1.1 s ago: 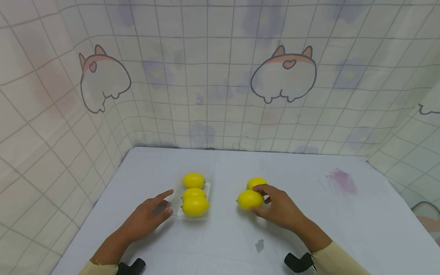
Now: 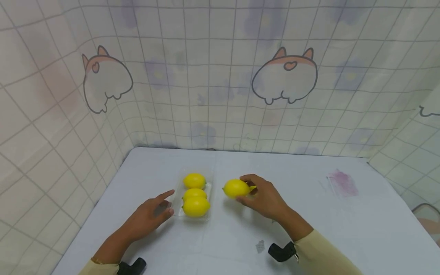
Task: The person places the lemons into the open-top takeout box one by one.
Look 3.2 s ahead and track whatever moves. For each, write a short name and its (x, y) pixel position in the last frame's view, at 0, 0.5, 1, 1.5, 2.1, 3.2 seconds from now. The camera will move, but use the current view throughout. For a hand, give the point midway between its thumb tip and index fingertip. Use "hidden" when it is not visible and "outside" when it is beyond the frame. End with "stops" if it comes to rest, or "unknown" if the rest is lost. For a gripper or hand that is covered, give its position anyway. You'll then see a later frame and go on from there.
yellow lemon: (236, 189) (230, 186) (224, 185) (219, 184) (212, 184) (202, 187)
right hand: (237, 187) (230, 185) (225, 183) (219, 182) (213, 181) (210, 183)

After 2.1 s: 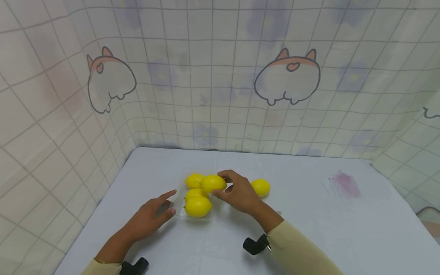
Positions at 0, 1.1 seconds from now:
yellow lemon: (214, 184) (204, 187)

